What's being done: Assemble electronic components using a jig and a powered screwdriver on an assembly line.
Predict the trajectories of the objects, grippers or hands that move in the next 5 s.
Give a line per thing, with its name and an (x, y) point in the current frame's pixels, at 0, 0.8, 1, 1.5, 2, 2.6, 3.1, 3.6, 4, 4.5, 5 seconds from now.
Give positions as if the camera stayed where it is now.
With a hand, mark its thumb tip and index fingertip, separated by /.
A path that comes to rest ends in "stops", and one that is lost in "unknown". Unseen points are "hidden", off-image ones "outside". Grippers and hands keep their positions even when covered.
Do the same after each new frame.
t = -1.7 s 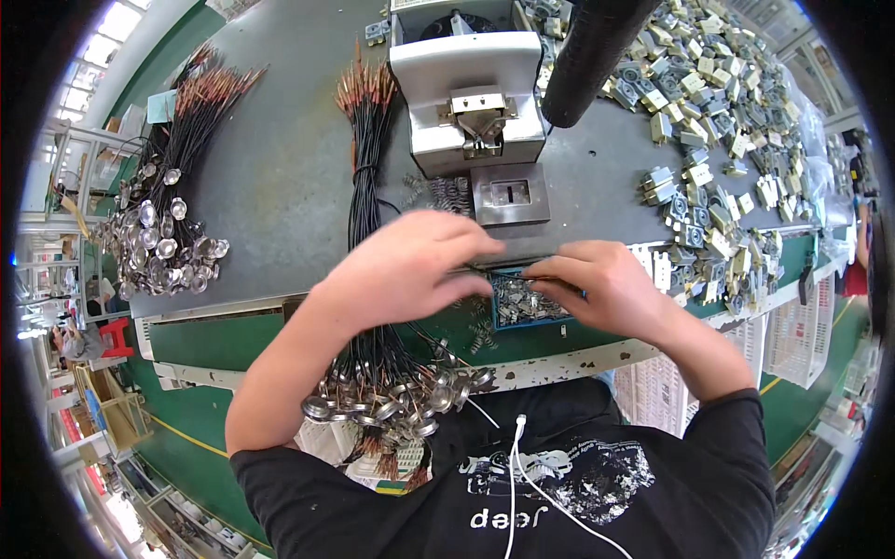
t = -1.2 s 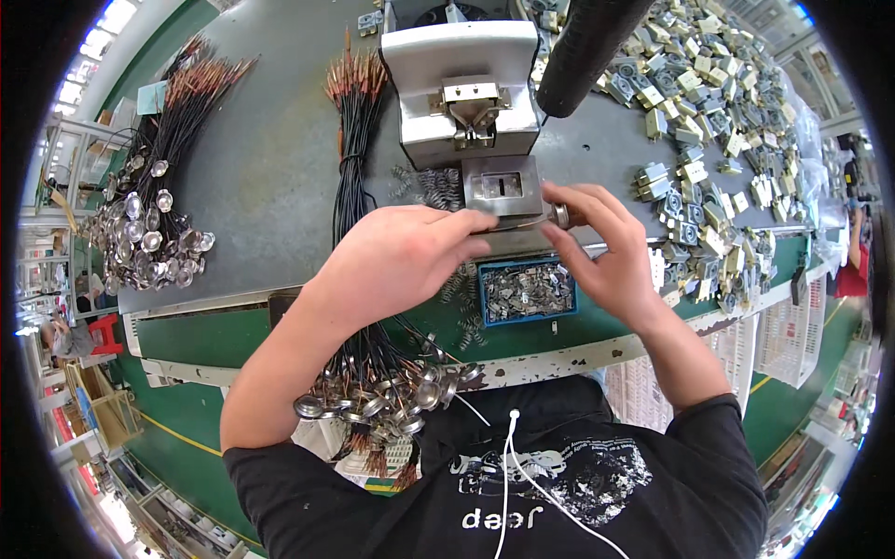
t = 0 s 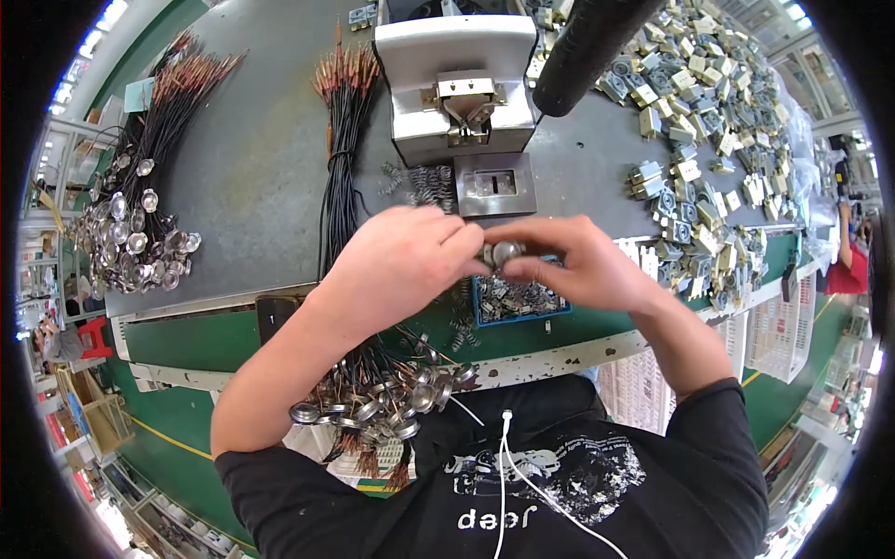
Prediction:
black powered screwdriver: (587, 48) (587, 48) (587, 48) (587, 48) (587, 48) (587, 48) (587, 48) (587, 48) (587, 48) (587, 48) (646, 49)
black capillary wire with metal disc: (505, 254) (522, 280) (517, 271) (495, 288) hidden hidden hidden (487, 297) (497, 290) (498, 164) (497, 170)
grey and cream switch body: (645, 179) (638, 173) (641, 173) (577, 165) (490, 181) (489, 180) (499, 182) (489, 182) (490, 183) (500, 180) (500, 180)
left hand: (484, 270)/(460, 250) (458, 297)/(506, 288) (455, 292)/(501, 277) (443, 310)/(485, 293) (427, 329)/(465, 322) (435, 324)/(479, 310) (442, 321)/(484, 308) (477, 326)/(508, 298) (474, 323)/(506, 292) (492, 199)/(498, 164) (477, 198)/(487, 163)
right hand: (509, 279)/(486, 237) (646, 174)/(638, 152) (639, 182)/(635, 158) (577, 200)/(569, 184) (499, 197)/(496, 172) (507, 197)/(495, 177) (401, 204)/(390, 198) (518, 181)/(504, 165) (505, 187)/(493, 167) (672, 115)/(679, 35) outside

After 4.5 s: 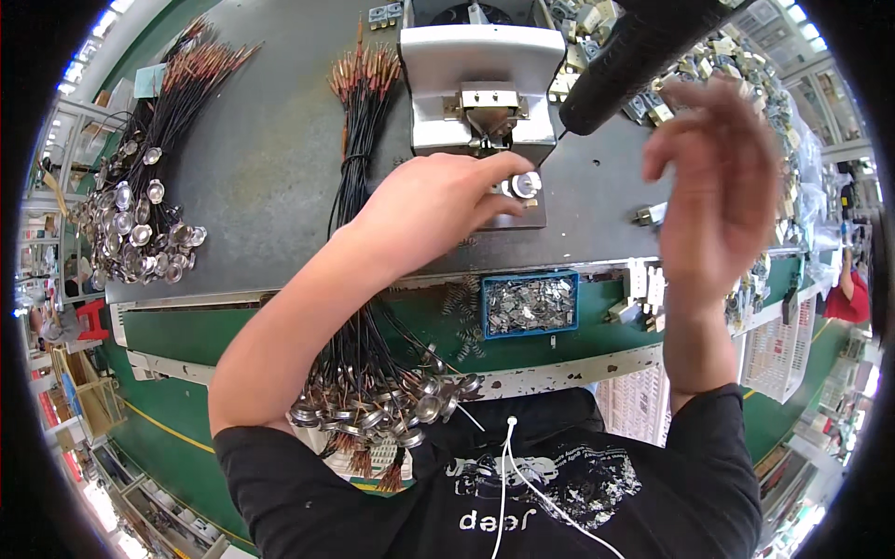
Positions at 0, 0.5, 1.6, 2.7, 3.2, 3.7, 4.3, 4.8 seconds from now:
black powered screwdriver: (638, 53) (675, 75) (518, 20) (663, 78) (663, 83) (656, 84) (694, 136) (663, 103)
right hand: (699, 148)/(714, 69) outside outside (562, 74)/(573, 37) (546, 87)/(556, 71) (532, 96)/(542, 83) (624, 71)/(630, 53) outside

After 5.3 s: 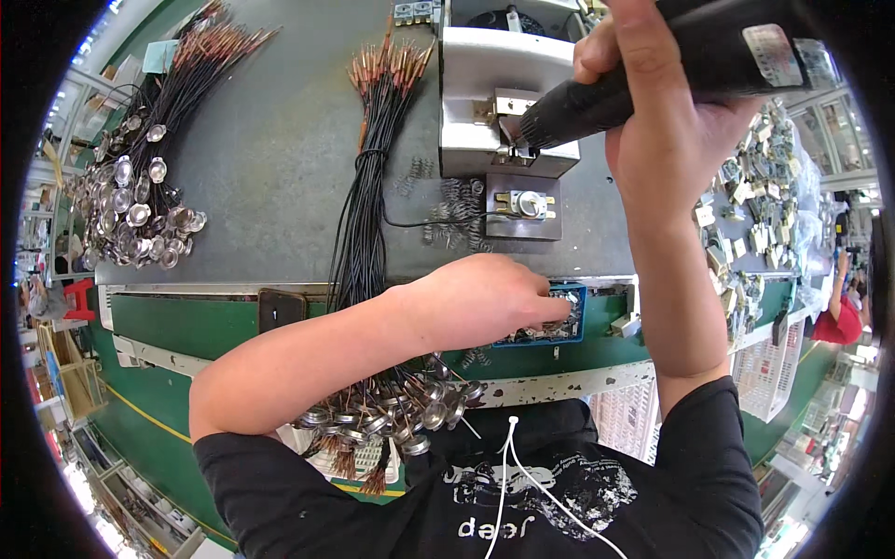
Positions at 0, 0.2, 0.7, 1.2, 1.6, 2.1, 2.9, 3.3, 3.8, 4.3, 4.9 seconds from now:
black powered screwdriver: (671, 70) (648, 48) (545, 36) (647, 40) (652, 39) (653, 38) (666, 64) (721, 126) (619, 85) (565, 73) (596, 83)
left hand: (527, 326)/(536, 315) (523, 326)/(527, 312) (499, 286)/(503, 276) (477, 257)/(479, 245) (485, 258)/(482, 246) (493, 255)/(484, 245) (488, 228)/(478, 218) (492, 226)/(494, 219) (489, 225)/(496, 218) (494, 222)/(481, 198) (504, 220)/(487, 199)
right hand: (658, 23)/(666, 12) (583, 7)/outside outside (541, 11)/outside (570, 38)/(578, 19) (605, 61)/(620, 47) (557, 23)/(578, 0) (618, 72)/(618, 50) (522, 80)/(541, 70) (488, 97)/(502, 79) (485, 132)/(498, 109)

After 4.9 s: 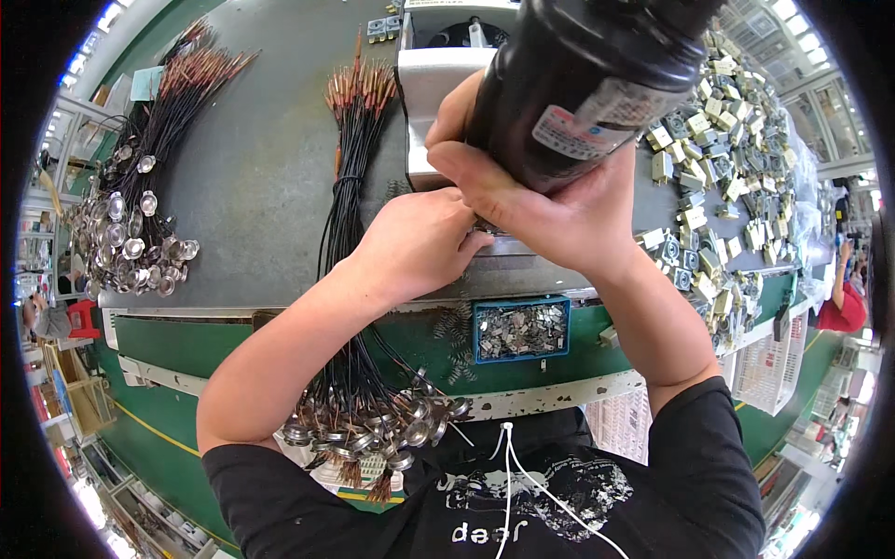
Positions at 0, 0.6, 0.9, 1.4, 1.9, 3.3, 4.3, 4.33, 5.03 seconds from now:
black powered screwdriver: (573, 91) (736, 124) (585, 82) stops
black capillary wire with metal disc: (505, 234) (504, 244) (441, 235) (301, 221) stops
grey and cream switch body: (511, 235) (514, 247) (431, 209) (284, 152) stops
grey and cream switch body: hidden (654, 242) (654, 242) (638, 246) (527, 226) hidden (506, 221) stops
small coil spring: hidden hidden hidden hidden (414, 241) (440, 219) (382, 195) (382, 194) hidden
left hand: (489, 234)/(472, 214) (488, 264)/(511, 240) (403, 210)/(408, 173) (375, 258)/(379, 236) (384, 246)/(391, 230) (419, 235)/(414, 217) (363, 212)/(370, 178) (361, 210)/(369, 178) (487, 223)/(488, 212)
right hand: (446, 160)/(455, 137) (683, 85)/(709, 67) (685, 185)/(778, 179) (636, 236)/(630, 195) (537, 255)/(523, 212) (458, 238)/(455, 216) (417, 346)/(421, 315) (411, 365)/(417, 336) (525, 295)/(519, 278)

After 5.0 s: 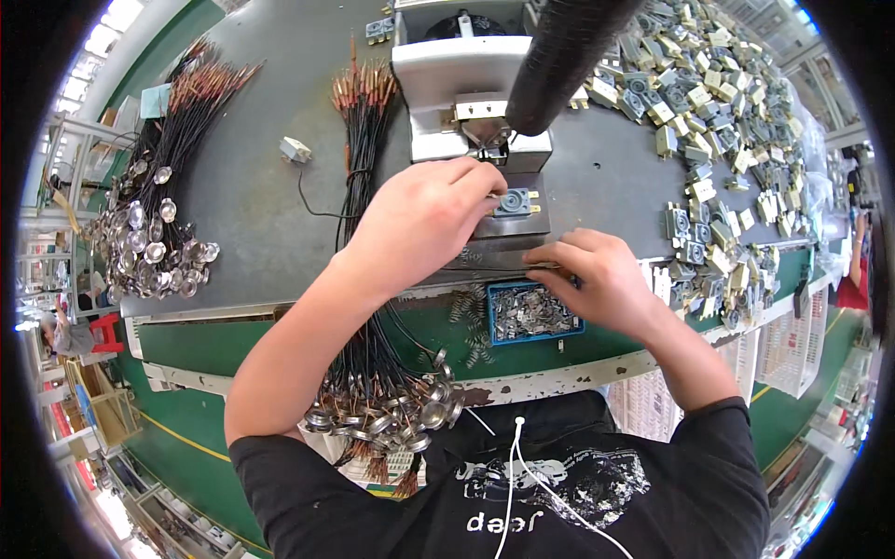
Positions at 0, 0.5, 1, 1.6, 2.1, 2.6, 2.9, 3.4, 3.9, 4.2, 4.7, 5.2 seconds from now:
black powered screwdriver: (564, 59) (564, 59) (564, 59) (564, 59) (564, 59) (564, 59) (564, 59) (564, 59) (564, 59) (607, 61) (628, 20) (576, 12)
black capillary wire with metal disc: (510, 270) (515, 270) (512, 284) (540, 221) (524, 245) (522, 263) (523, 251) (524, 297) (510, 201) (508, 202) stops
left hand: (493, 205)/(492, 195) (496, 211)/(502, 199) (471, 295)/(491, 272) (493, 255)/(496, 240) (484, 275)/(466, 261) (493, 285)/(471, 275) (486, 269)/(462, 263) (487, 316)/(529, 282) (496, 218)/(507, 186) (495, 222)/(504, 188) (498, 222)/(512, 187) (493, 223)/(505, 190)
right hand: (537, 276)/(530, 259) (539, 279)/(536, 264) (543, 284)/(530, 263) (580, 202)/(549, 184) (531, 268)/(513, 220) (527, 281)/(512, 243) (525, 273)/(519, 232) (543, 243)/(534, 187) unknown

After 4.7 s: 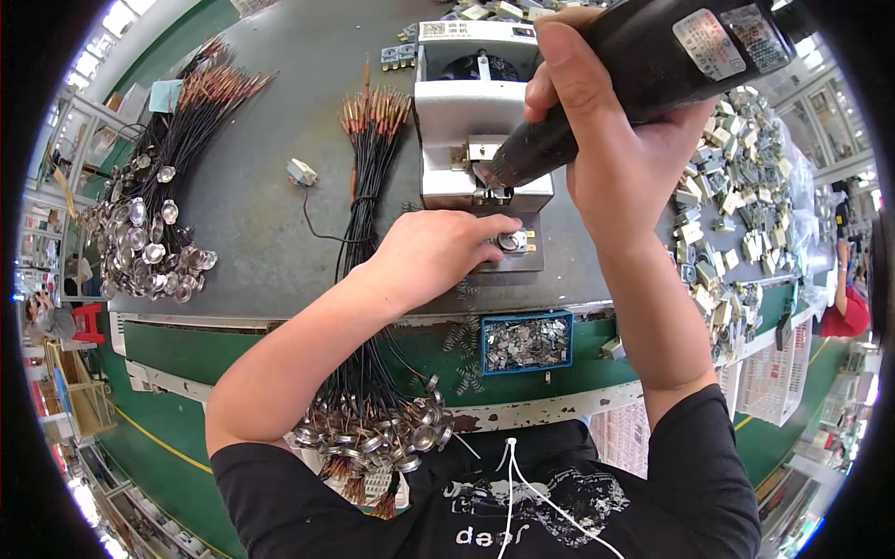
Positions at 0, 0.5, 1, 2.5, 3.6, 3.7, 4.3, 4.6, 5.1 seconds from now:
black powered screwdriver: (643, 81) (595, 67) (603, 72) (638, 131) (655, 130) (655, 130) (667, 141) (687, 155) (678, 156)
left hand: (497, 257)/(511, 224) (491, 258)/(504, 226) (496, 258)/(512, 226) (496, 254)/(509, 225) (496, 254)/(508, 228) (496, 254)/(509, 227) (497, 256)/(504, 227) (506, 260)/(488, 239) (507, 249)/(490, 241)
right hand: (526, 49)/(546, 36) (473, 66)/(495, 47) (494, 63)/(526, 2) (541, 135)/(554, 119) (557, 136)/(574, 118) (557, 136)/(574, 118) (578, 132)/(600, 97) (604, 149)/(736, 56) (588, 156)/(738, 59)

